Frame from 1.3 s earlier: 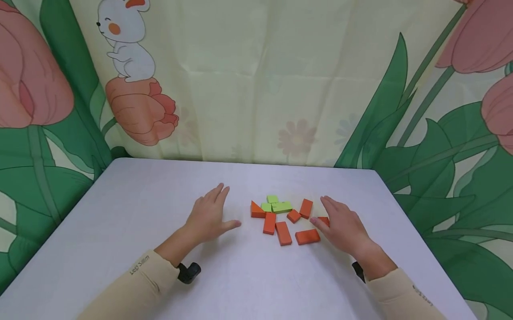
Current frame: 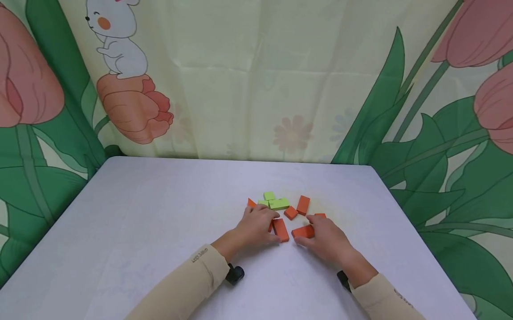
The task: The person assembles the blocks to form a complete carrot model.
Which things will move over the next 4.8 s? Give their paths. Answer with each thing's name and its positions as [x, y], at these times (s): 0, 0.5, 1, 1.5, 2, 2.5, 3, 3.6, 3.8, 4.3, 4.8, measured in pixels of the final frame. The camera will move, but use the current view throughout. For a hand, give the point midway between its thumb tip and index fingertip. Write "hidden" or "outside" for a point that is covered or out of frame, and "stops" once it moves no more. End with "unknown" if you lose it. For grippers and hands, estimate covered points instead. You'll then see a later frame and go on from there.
orange rectangular block: [281, 230] [281, 231] [288, 238] [300, 246] [309, 251] stops
orange rectangular block: [304, 232] [304, 232] [307, 237] [311, 245] [320, 250] stops
orange rectangular block: [270, 225] [270, 225] [270, 225] [270, 225] [270, 225] [270, 225] [268, 221] [270, 223] [272, 228] [280, 246] [288, 252]
left hand: [283, 229] [284, 233] [291, 240] [303, 247] [313, 253] [313, 249] [273, 221] [275, 224] [278, 231] [285, 244] [290, 251]
right hand: [304, 230] [307, 231] [313, 237] [315, 245] [324, 250] stops

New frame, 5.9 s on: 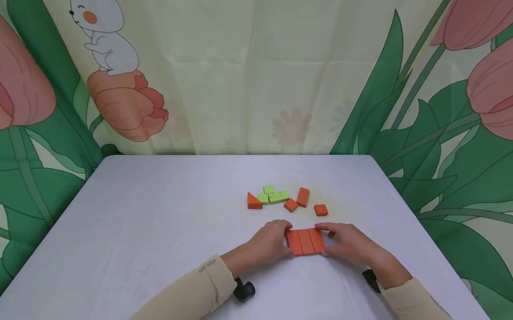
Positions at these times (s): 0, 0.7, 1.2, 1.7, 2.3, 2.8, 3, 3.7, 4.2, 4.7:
green rectangular block: [279, 196] [279, 196] [279, 196] [279, 196] [279, 196] [281, 201] [279, 205] [286, 221] [295, 216] [297, 220]
left hand: [297, 244] [293, 244] [293, 244] [287, 220] [279, 200] [277, 203] [275, 208] [281, 220] [291, 216] [293, 221]

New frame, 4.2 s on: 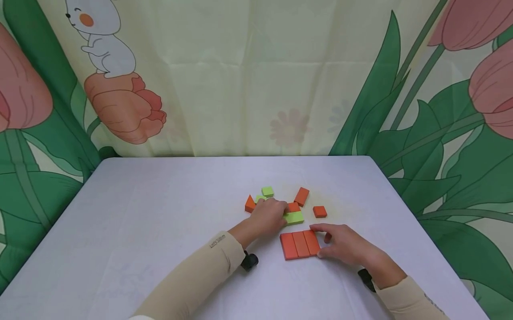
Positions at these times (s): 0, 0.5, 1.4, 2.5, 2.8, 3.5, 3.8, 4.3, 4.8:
green square block: [261, 199] [261, 199] [261, 199] [261, 199] [261, 200] [262, 201] [262, 202] [266, 210] [274, 216]
left hand: [289, 218] [292, 223] [294, 227] [293, 226] [283, 215] [267, 201] [265, 201] [269, 207] [276, 212]

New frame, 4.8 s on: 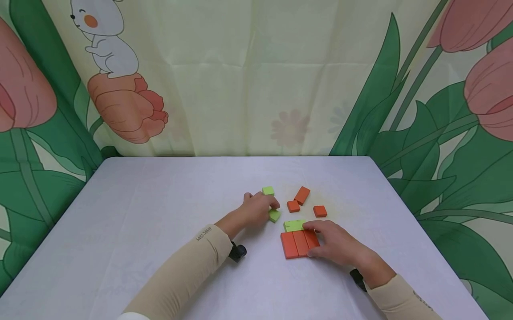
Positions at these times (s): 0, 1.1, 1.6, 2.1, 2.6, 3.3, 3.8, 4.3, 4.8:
left hand: [276, 211] [281, 215] [281, 215] [281, 215] [282, 215] [271, 190] [271, 188] [271, 190] [274, 194]

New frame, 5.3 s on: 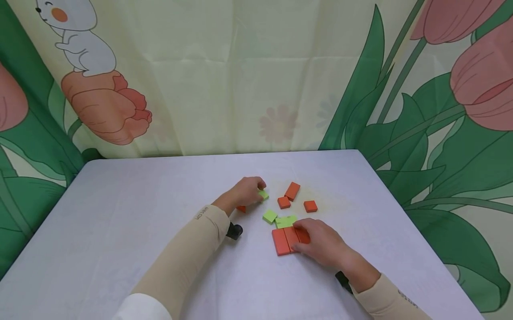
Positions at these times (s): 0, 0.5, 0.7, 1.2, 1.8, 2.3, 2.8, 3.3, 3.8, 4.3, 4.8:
green square block: [263, 195] [264, 197] [264, 197] [284, 194] [297, 208] stops
left hand: [267, 194] [268, 197] [268, 197] [287, 195] [300, 207] [300, 209] [300, 209] [297, 207] [283, 212] [281, 227] [281, 228]

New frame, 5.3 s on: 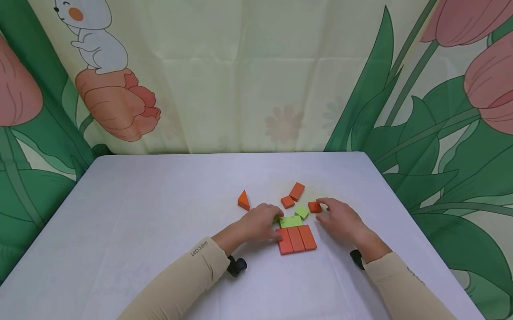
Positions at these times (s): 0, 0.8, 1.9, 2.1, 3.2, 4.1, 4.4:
orange square block: [315, 207] [314, 206] [321, 208] [321, 212] [310, 254] stops
right hand: [320, 210] [318, 204] [326, 208] [326, 212] [315, 255] [310, 254] [310, 254]

